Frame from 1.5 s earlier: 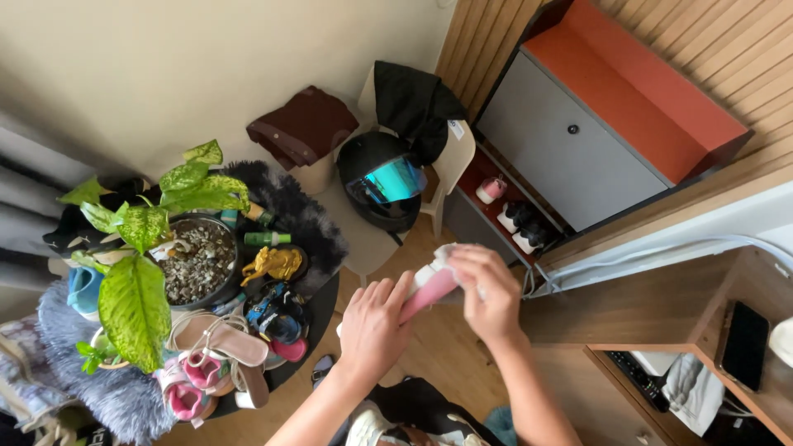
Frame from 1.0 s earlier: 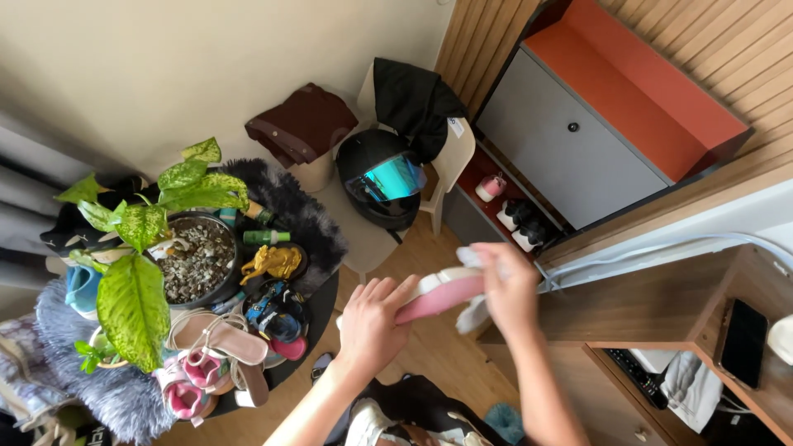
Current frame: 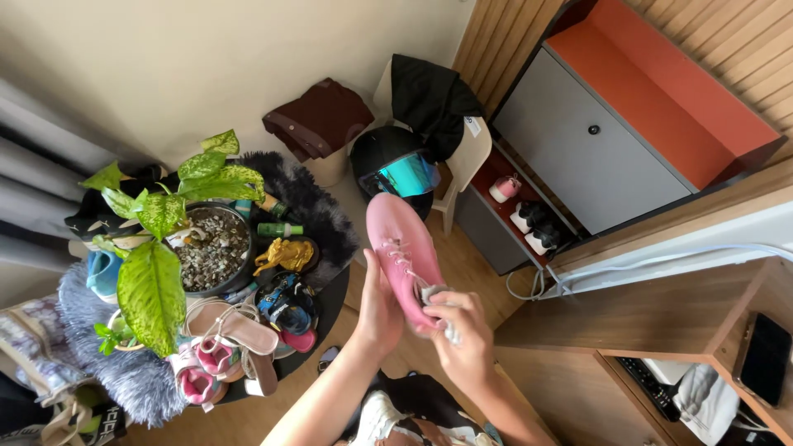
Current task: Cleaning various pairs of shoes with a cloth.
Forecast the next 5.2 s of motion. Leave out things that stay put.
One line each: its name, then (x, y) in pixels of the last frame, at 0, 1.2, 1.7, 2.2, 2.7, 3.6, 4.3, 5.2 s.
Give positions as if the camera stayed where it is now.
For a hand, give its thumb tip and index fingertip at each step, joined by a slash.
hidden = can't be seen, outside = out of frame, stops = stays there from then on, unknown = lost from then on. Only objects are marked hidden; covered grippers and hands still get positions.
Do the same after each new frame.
pink lace-up sneaker: (404, 260) (426, 319) (400, 263) (429, 323) (424, 320) (407, 273) (442, 314) (433, 313)
white cleaning cloth: (440, 307) (414, 251) (408, 328) (436, 238) (434, 224) (423, 296) (485, 242) (454, 233)
left hand: (365, 254)/(413, 247) (406, 284)/(400, 263) (367, 244)/(379, 231) (416, 274)/(435, 258) (422, 273)/(441, 279) (383, 234)/(418, 261) (437, 258)/(434, 256) (425, 247)/(454, 267)
right hand: (417, 326)/(424, 308) (414, 250)/(421, 209) (425, 337)/(422, 317) (443, 238)/(439, 222) (445, 248)/(443, 237) (415, 332)/(410, 324) (471, 253)/(476, 240) (461, 252)/(464, 213)

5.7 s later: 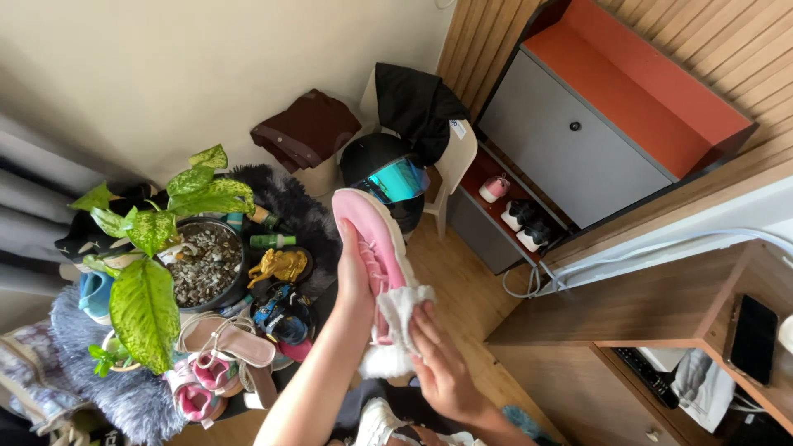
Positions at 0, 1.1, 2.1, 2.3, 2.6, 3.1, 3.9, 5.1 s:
pink lace-up sneaker: (378, 266) (404, 241) (451, 237) (483, 233) (508, 222) (515, 208) (507, 219) (506, 199)
pink lace-up sneaker: (494, 188) (494, 188) (494, 188) (494, 188) (494, 188) (501, 204) (483, 204) (487, 185)
white cleaning cloth: (399, 325) (399, 290) (464, 325) (479, 300) (502, 248) (504, 236) (501, 256) (362, 320)
left hand: (339, 224)/(375, 241) (381, 257)/(373, 217) (422, 217)/(459, 230) (464, 223)/(479, 236) (491, 223)/(489, 204) (486, 219)/(493, 210) (477, 222)/(486, 215) (353, 308)/(350, 307)
right hand: (403, 349)/(408, 319) (399, 306)/(399, 271) (451, 289)/(476, 260) (490, 263)/(499, 254) (506, 240)/(515, 233) (508, 230)/(515, 227) (499, 237)/(510, 230) (363, 321)/(352, 286)

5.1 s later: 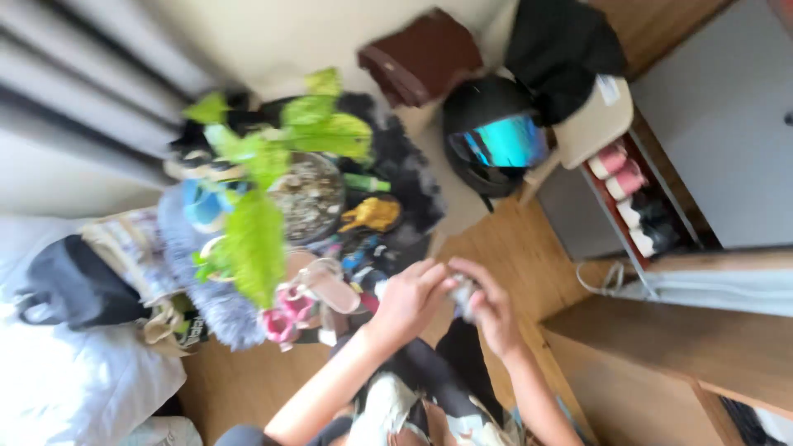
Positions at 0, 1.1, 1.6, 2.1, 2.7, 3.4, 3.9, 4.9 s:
white cleaning cloth: (462, 295) (394, 333) (412, 319) (398, 342) (655, 395) (629, 383) (634, 370) (577, 392)
beige strappy block-heel sandal: (320, 278) (296, 281) (270, 317) (366, 397) (543, 437) (544, 366) (578, 352) (565, 332)
left hand: (456, 279)/(449, 276) (338, 305)/(332, 282) (301, 336)/(282, 329) (378, 405)/(387, 342) outside/(525, 348) (506, 344)/(517, 299) (538, 328)/(551, 294) (531, 292)/(542, 265)
right hand: (469, 299)/(454, 254) (409, 315)/(411, 319) (408, 312)/(432, 291) (392, 391)/(380, 387) (592, 397)/(614, 404) (617, 394)/(641, 377) (554, 391)/(546, 391) (550, 414)/(549, 405)

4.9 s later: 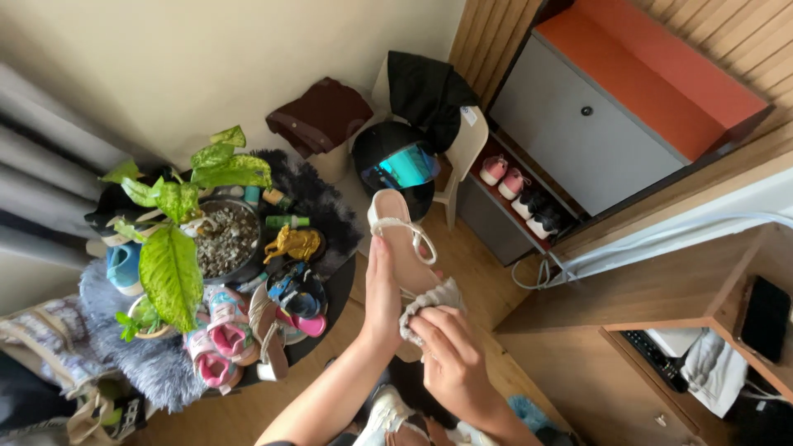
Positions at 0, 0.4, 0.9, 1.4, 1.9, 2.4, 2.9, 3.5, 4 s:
white cleaning cloth: (431, 307) (499, 292) (497, 285) (487, 247) (489, 283) (488, 242) (478, 305) (457, 298) (483, 283)
beige strappy block-heel sandal: (401, 258) (397, 267) (436, 310) (448, 324) (445, 289) (439, 302) (430, 250) (461, 247) (460, 270)
left hand: (378, 240)/(398, 226) (377, 239)/(396, 236) (435, 277)/(452, 303) (446, 290)/(448, 324) (441, 264)/(450, 276) (438, 272)/(446, 292) (407, 236)/(442, 226) (444, 254)/(460, 223) (447, 257)/(473, 234)
right hand: (418, 333)/(410, 321) (489, 304)/(498, 290) (488, 295)/(497, 290) (498, 258)/(494, 245) (471, 312)/(484, 301) (453, 292)/(455, 282) (443, 329)/(447, 310) (451, 298)/(452, 279) (474, 277)/(481, 261)

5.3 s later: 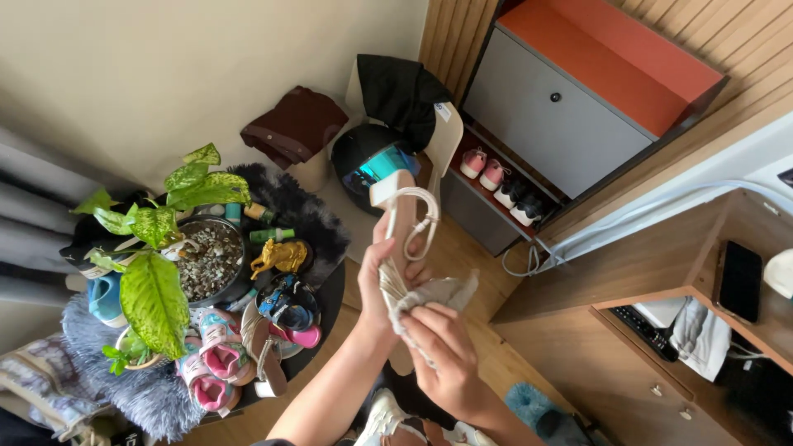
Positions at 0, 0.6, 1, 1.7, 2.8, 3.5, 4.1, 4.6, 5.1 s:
white cleaning cloth: (434, 297) (434, 308) (457, 286) (435, 293) (483, 246) (482, 285) (468, 299) (476, 267) (500, 293)
beige strappy block-heel sandal: (401, 250) (402, 246) (412, 255) (421, 259) (431, 309) (434, 304) (428, 301) (433, 299) (427, 306)
left hand: (388, 243)/(400, 206) (384, 247)/(398, 204) (395, 246)/(435, 227) (406, 244)/(433, 247) (432, 268)/(444, 307) (438, 283)/(417, 317) (436, 264)/(427, 309) (434, 273)/(422, 308) (435, 311)/(419, 307)
right hand: (405, 336)/(402, 317) (398, 342)/(396, 325) (442, 308)/(440, 289) (419, 316)/(408, 306) (476, 245)/(477, 231) (480, 266)/(479, 259) (471, 279)/(470, 277) (466, 257)/(463, 251) (485, 287)/(496, 251)

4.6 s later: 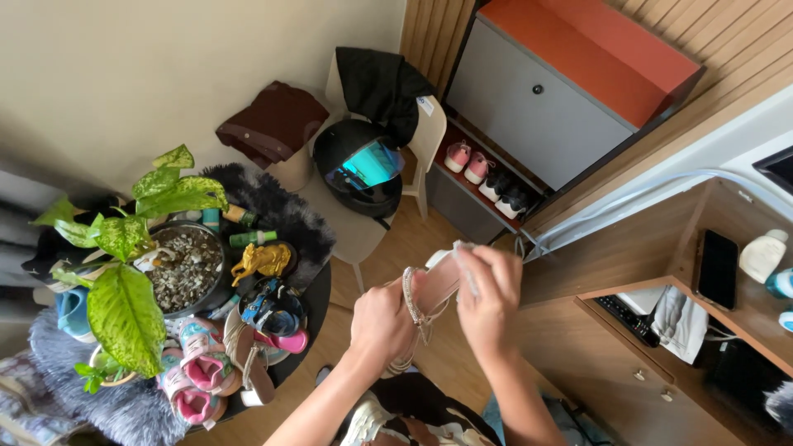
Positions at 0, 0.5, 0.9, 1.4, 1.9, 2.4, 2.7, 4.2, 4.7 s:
white cleaning cloth: (466, 266) (491, 290) (488, 329) (479, 234) (456, 211) (440, 195) (437, 199) (286, 344) (241, 372)
beige strappy block-heel sandal: (424, 300) (417, 307) (449, 273) (481, 161) (457, 159) (446, 146) (446, 146) hidden hidden
beige strappy block-heel sandal: (247, 354) (247, 354) (247, 354) hidden hidden hidden hidden (269, 373) (212, 364)
left hand: (424, 274)/(413, 309) (426, 312)/(409, 308) (440, 251)/(443, 248) (501, 173)/(482, 161) (468, 172)/(458, 163) (471, 163)/(464, 157) (447, 203)/(422, 176) (265, 344)/(238, 331) (216, 385)/(202, 357)
right hand: (456, 256)/(452, 251) (476, 285)/(486, 248) (464, 308)/(470, 278) (490, 198)/(494, 198) (454, 181)/(458, 186) (448, 173)/(449, 182) (448, 179)/(443, 191) (281, 349)/(294, 324) (253, 391)/(248, 375)

